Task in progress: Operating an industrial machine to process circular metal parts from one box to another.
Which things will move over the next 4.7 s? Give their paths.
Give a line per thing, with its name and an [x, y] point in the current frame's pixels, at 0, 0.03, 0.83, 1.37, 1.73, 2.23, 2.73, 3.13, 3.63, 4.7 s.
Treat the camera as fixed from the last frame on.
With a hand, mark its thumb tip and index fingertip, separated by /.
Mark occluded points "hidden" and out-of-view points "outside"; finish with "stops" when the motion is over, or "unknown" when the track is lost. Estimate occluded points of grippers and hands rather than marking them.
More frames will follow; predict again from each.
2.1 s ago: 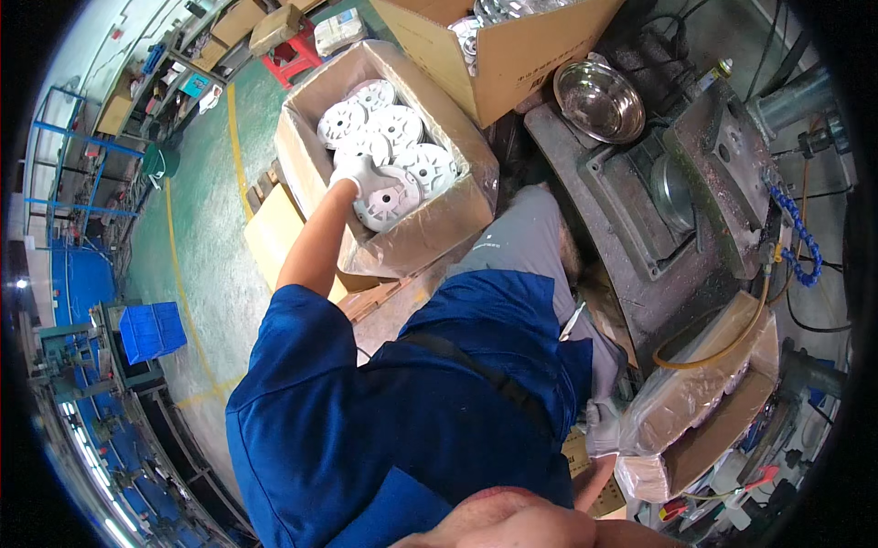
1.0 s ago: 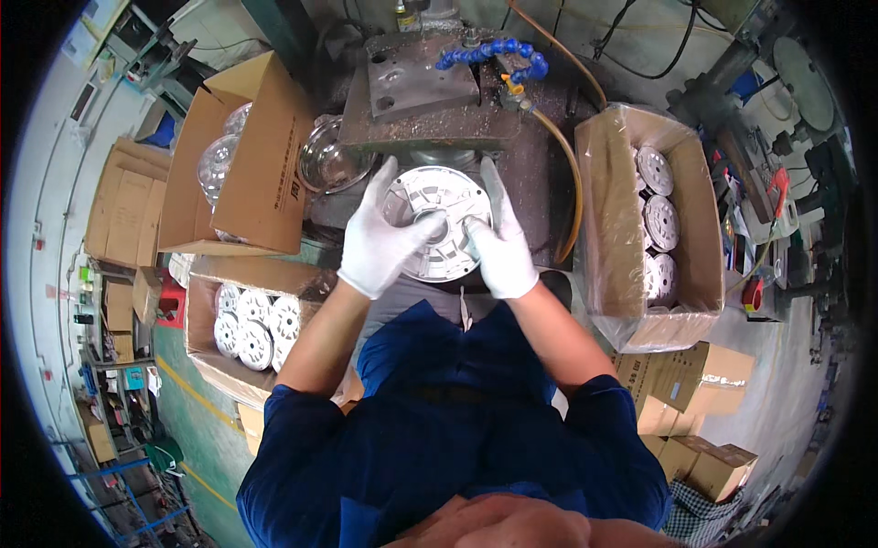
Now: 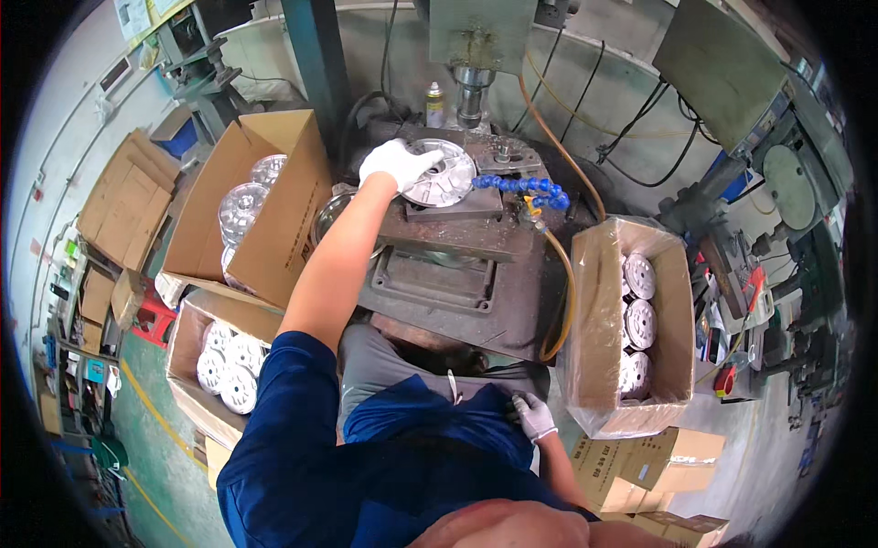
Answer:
round silver metal disc: [436, 173] [437, 173] [434, 175] [435, 174] [436, 173] [438, 172] [439, 171] [434, 172] [433, 172] [300, 239]
left hand: [437, 157]/[401, 153] [439, 158]/[402, 155] [432, 159]/[399, 161] [439, 149]/[405, 153] [438, 146]/[400, 150] [432, 155]/[403, 155] [434, 156]/[401, 155] [432, 156]/[398, 154] [431, 156]/[398, 155] [320, 240]/[349, 231]

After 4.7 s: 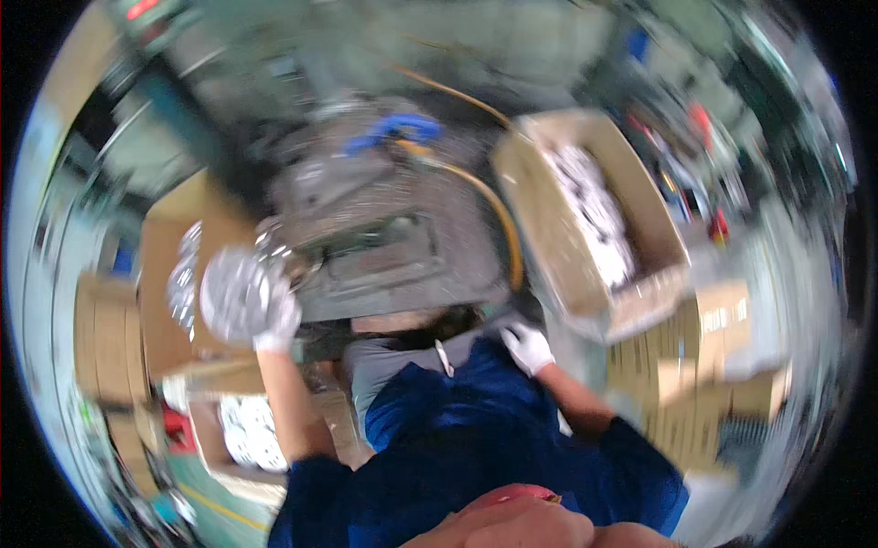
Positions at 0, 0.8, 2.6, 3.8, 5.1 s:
round silver metal disc: [239, 293] [618, 210] hidden hidden hidden
round silver metal disc: hidden hidden hidden [263, 443] [353, 295]
left hand: [256, 284]/[277, 262] [389, 327]/[412, 338] [248, 464]/[247, 469] [256, 456]/[262, 453] [334, 272]/[318, 258]
right hand: [501, 334]/[501, 330] [632, 203]/[634, 200] [541, 368]/[534, 355] [503, 358]/[488, 342] [400, 285]/[383, 283]

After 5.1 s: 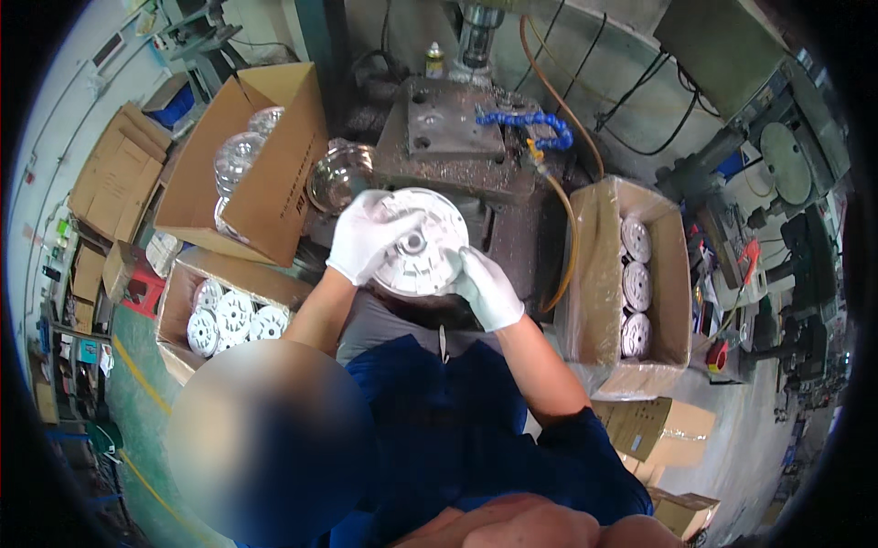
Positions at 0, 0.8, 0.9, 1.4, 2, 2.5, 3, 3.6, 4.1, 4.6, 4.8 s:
round silver metal disc: [416, 242] [434, 117] stops
left hand: [416, 213]/[401, 194] [435, 100]/[398, 103] stops
right hand: [463, 257]/[445, 248] [493, 337]/[488, 337] [490, 334]/[484, 333] [480, 346]/[491, 342] [482, 347]/[490, 342] [480, 349]/[489, 341] [482, 352]/[490, 345] [452, 350]/[448, 349] [464, 339]/[457, 340] stops

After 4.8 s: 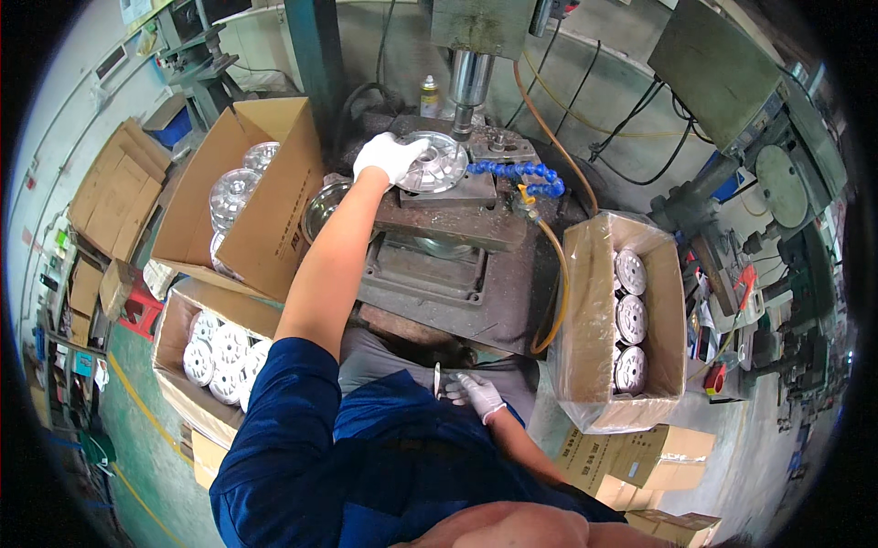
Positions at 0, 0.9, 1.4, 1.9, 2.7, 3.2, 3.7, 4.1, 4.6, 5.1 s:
round silver metal disc: [428, 162] [427, 162] [415, 157] [337, 327] [625, 271] [601, 262] hidden hidden hidden hidden
left hand: [428, 146]/[391, 148] [429, 145]/[393, 147] [389, 126]/[373, 137] [334, 314]/[360, 323] [372, 312]/[394, 334] [313, 325]/[333, 337] [299, 359]/[298, 352] [185, 364]/[191, 369] [214, 372]/[206, 373] [189, 351]/[193, 349]
right hand: [460, 376]/[453, 377] [461, 375]/[453, 374] [464, 373]/[455, 374] [453, 378]/[466, 336] [639, 280]/[641, 280] [613, 271]/[616, 274] [647, 301]/[638, 309] [508, 383]/[493, 374] [495, 376]/[489, 364] [494, 371]/[490, 362]

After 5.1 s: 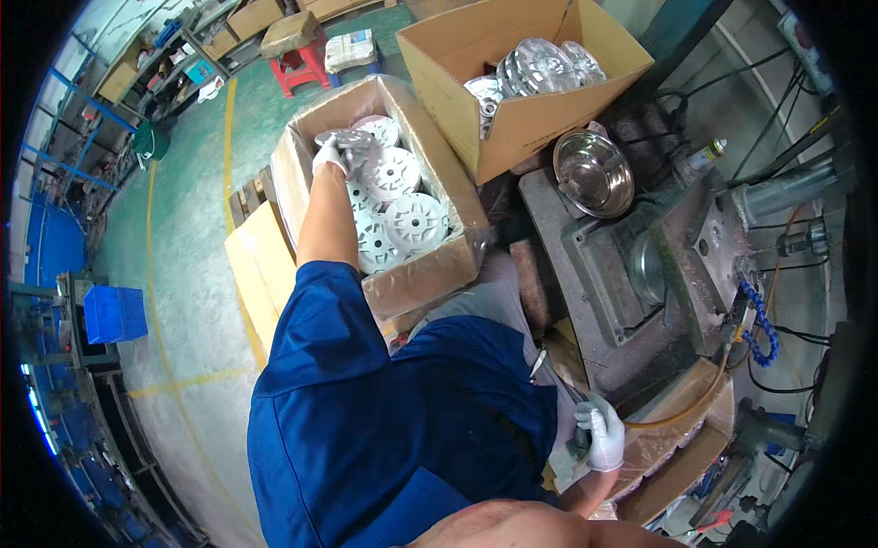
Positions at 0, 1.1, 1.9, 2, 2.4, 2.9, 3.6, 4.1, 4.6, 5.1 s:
round silver metal disc: [344, 140] [618, 361] [697, 209] stops
left hand: [331, 135]/[337, 136] [603, 375]/[630, 338] [719, 204]/[695, 171] [719, 207]/[694, 174] [713, 213]/[687, 182] stops
right hand: [594, 411]/[592, 398] [618, 384]/[624, 362] [570, 408]/[565, 389] [569, 409]/[566, 391] [562, 399]/[564, 383] [540, 391]/[540, 380] [541, 381]/[536, 374] [547, 380]/[540, 374] stops

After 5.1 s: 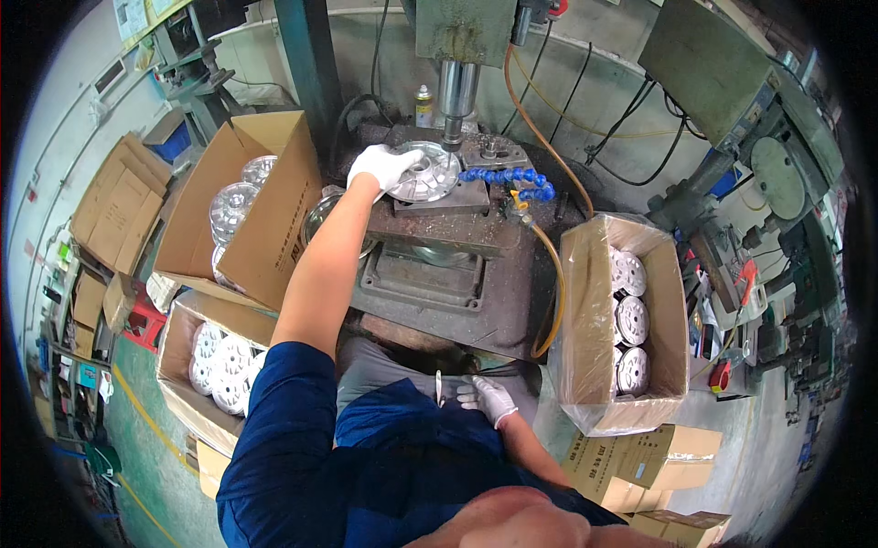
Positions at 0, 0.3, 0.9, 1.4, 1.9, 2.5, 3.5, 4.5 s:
round silver metal disc: [421, 171] [420, 171] [417, 162] [344, 240] [422, 387] [616, 312] hidden hidden
right hand: [475, 379]/[466, 378] [476, 376]/[467, 375] [480, 374]/[468, 375] [474, 381]/[466, 378] [457, 396]/[462, 382] [634, 311]/[637, 310] [668, 318]/[670, 302] [549, 363]/[546, 347]

